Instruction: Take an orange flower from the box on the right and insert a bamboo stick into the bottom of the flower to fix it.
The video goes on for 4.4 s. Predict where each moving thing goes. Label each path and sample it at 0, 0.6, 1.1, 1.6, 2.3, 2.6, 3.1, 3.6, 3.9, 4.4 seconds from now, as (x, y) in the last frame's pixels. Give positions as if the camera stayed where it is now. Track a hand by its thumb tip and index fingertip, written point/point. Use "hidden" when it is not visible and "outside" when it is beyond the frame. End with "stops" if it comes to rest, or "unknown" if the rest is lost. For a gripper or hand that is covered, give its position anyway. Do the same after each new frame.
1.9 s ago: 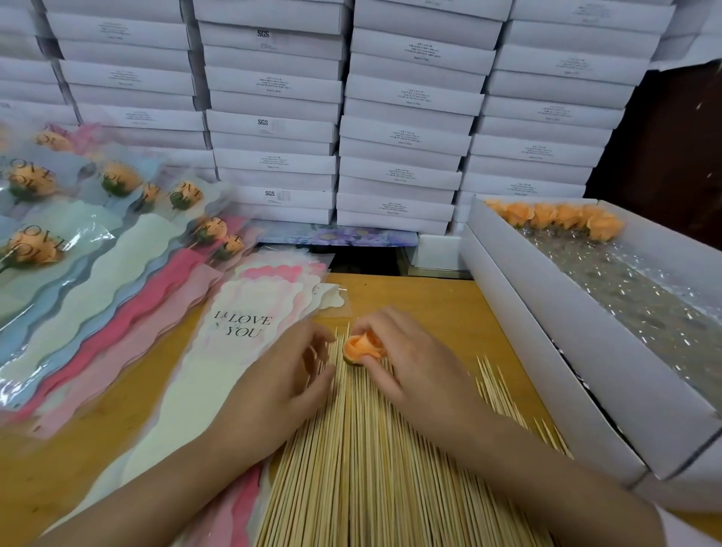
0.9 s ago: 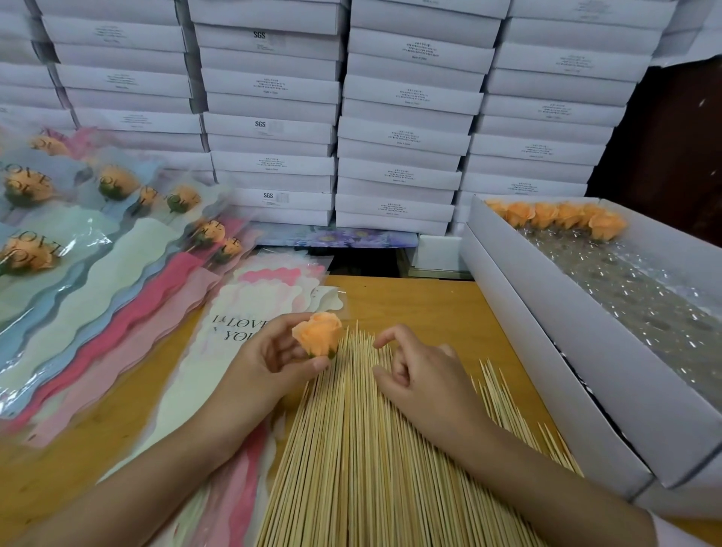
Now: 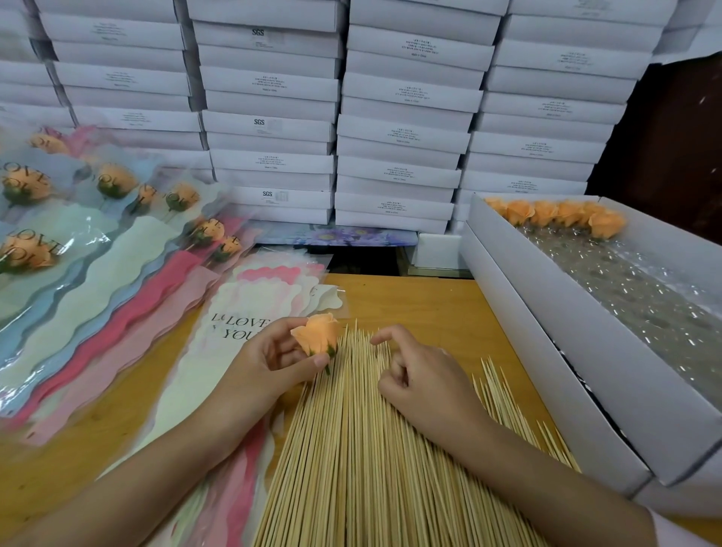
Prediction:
orange rose head: (317, 335) (315, 328) (308, 329) (303, 325) (306, 324) (310, 327) (316, 335) (261, 279) (207, 249) (302, 189)
thin bamboo stick: hidden (402, 398) (466, 422) (434, 445) (433, 447) (432, 449) (433, 451) (400, 415) (353, 388) (378, 352)
left hand: (325, 361)/(324, 330) (321, 351)/(320, 310) (314, 344)/(314, 321) (308, 339)/(308, 313) (312, 343)/(315, 310) (319, 342)/(320, 311) (324, 354)/(327, 323) (264, 292)/(259, 271) (205, 264)/(199, 259) (239, 328)/(223, 292)
right hand: (381, 366)/(367, 336) (397, 326)/(394, 293) (382, 335)/(359, 309) (353, 373)/(325, 358) (352, 375)/(324, 362) (351, 377)/(324, 366) (352, 377)/(347, 361) (352, 372)/(328, 366) (347, 390)/(335, 398) (372, 349)/(353, 351)

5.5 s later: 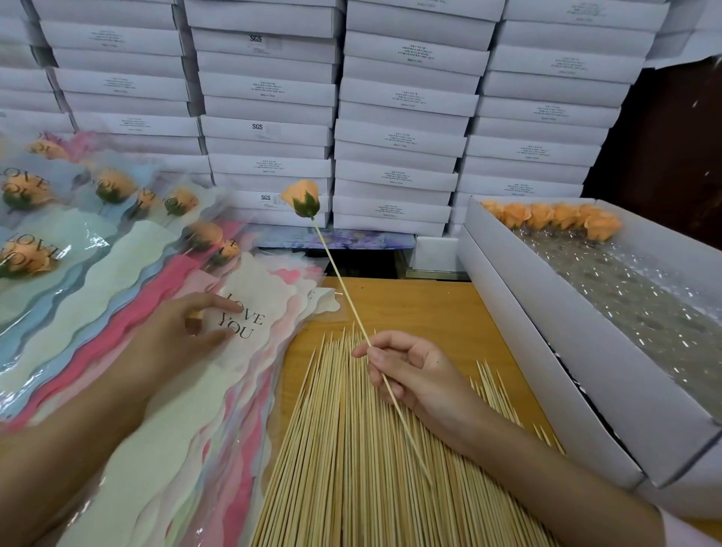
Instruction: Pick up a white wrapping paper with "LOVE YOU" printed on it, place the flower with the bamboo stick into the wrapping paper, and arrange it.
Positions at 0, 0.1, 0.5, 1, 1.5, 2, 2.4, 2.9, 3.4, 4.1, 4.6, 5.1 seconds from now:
orange rose head: (302, 197) (303, 198) (355, 183) (375, 188) (417, 157) (475, 92) (541, 87) (483, 149) (409, 196) (410, 186) (398, 193) (438, 196)
thin bamboo stick: (373, 353) (374, 353) (393, 344) (398, 332) (413, 303) (413, 246) (425, 232) (394, 271) (354, 325) (353, 319) (349, 332) (362, 337)
white LOVE YOU wrapping sleeve: (194, 400) (192, 400) (259, 413) (305, 441) (298, 458) (294, 468) (300, 469) (301, 465) (298, 463) (307, 437) (307, 444) (309, 447)
left hand: (235, 331)/(246, 312) (231, 315)/(243, 297) (293, 340)/(296, 294) (313, 358)/(320, 349) (311, 367)/(327, 327) (310, 354)/(297, 351) (311, 355)/(304, 341) (310, 352)/(307, 353) (306, 350)/(297, 353) (318, 366)/(324, 360) (336, 403)/(334, 389) (335, 410)/(344, 389)
right hand: (367, 351)/(349, 353) (369, 351)/(350, 352) (387, 334)/(371, 334) (395, 330)/(379, 327) (407, 300)/(396, 279) (406, 251)/(400, 232) (411, 245)/(407, 236) (398, 265)/(387, 261) (359, 297)/(352, 305) (352, 305)/(351, 307) (364, 278)/(366, 258) (408, 251)/(416, 219)

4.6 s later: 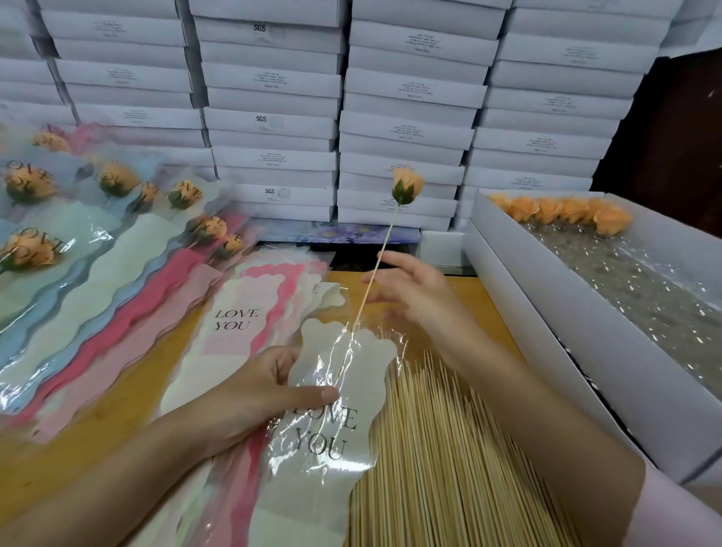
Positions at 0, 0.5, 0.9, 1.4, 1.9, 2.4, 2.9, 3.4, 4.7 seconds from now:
orange rose head: (406, 185) (447, 188) (409, 222) (374, 265) (372, 261) (386, 273) (372, 289) (366, 295) (343, 306)
thin bamboo stick: (355, 327) (369, 332) (347, 356) (320, 400) (321, 398) (323, 411) (319, 417) (316, 418) (304, 415)
left hand: (344, 398)/(341, 384) (343, 405)/(351, 384) (346, 397)/(352, 378) (334, 388)/(339, 377) (339, 397)/(341, 368) (333, 408)/(333, 389) (344, 407)/(334, 391) (334, 395)/(343, 373) (331, 374)/(341, 357)
right hand: (371, 272)/(373, 252) (416, 245)/(424, 213) (392, 265)/(385, 246) (378, 281)/(353, 303) (380, 277)/(380, 283) (384, 273)/(388, 250) (374, 286)/(373, 272) (370, 285)/(367, 275) (339, 309)/(354, 286)

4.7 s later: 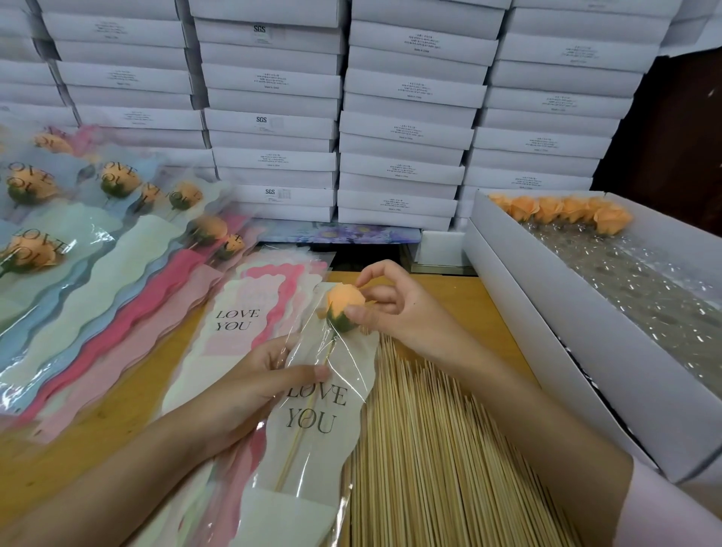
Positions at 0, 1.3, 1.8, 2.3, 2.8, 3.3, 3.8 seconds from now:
orange rose head: (343, 306) (340, 326) (330, 349) (340, 343) (340, 347) (334, 362) (324, 385)
thin bamboo stick: (305, 415) (300, 434) (292, 446) (294, 428) (294, 431) (289, 439) hidden
white LOVE YOU wrapping sleeve: (305, 434) (303, 440) (298, 441) (277, 436) (275, 440) (270, 443) (266, 446)
left hand: (331, 374)/(342, 357) (306, 331)/(339, 343) (308, 326)/(341, 330) (302, 342)/(322, 340) (298, 347)/(313, 342) (315, 347)/(328, 358) (334, 366)/(347, 361)
right hand: (340, 309)/(355, 286) (347, 314)/(355, 312) (348, 312)/(354, 314) (364, 291)/(372, 297) (337, 325)/(356, 324) (340, 333)/(358, 329) (344, 318)/(360, 324)

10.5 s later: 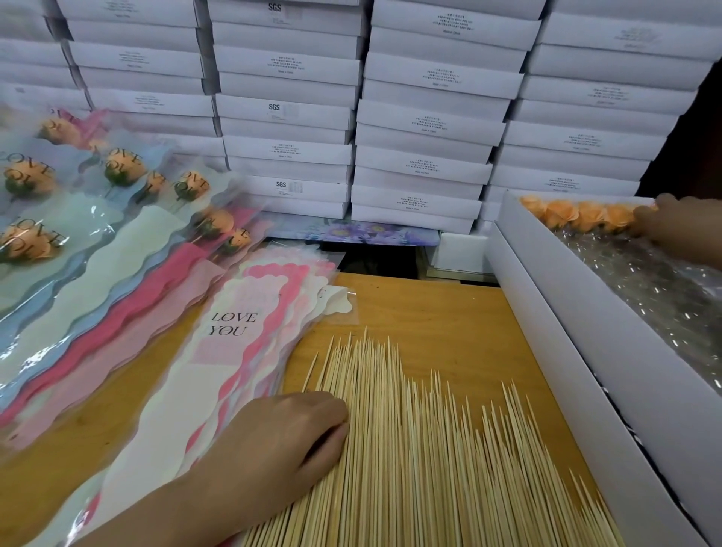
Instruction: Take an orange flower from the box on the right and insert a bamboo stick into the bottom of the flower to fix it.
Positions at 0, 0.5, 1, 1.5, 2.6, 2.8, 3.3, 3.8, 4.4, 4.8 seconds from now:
orange rose head: hidden (632, 178) (422, 352) (370, 365) (317, 347) (319, 349) (319, 350) (319, 350) (313, 348) (303, 338)
thin bamboo stick: hidden hidden hidden hidden hidden hidden hidden (402, 446) (442, 452) (463, 494)

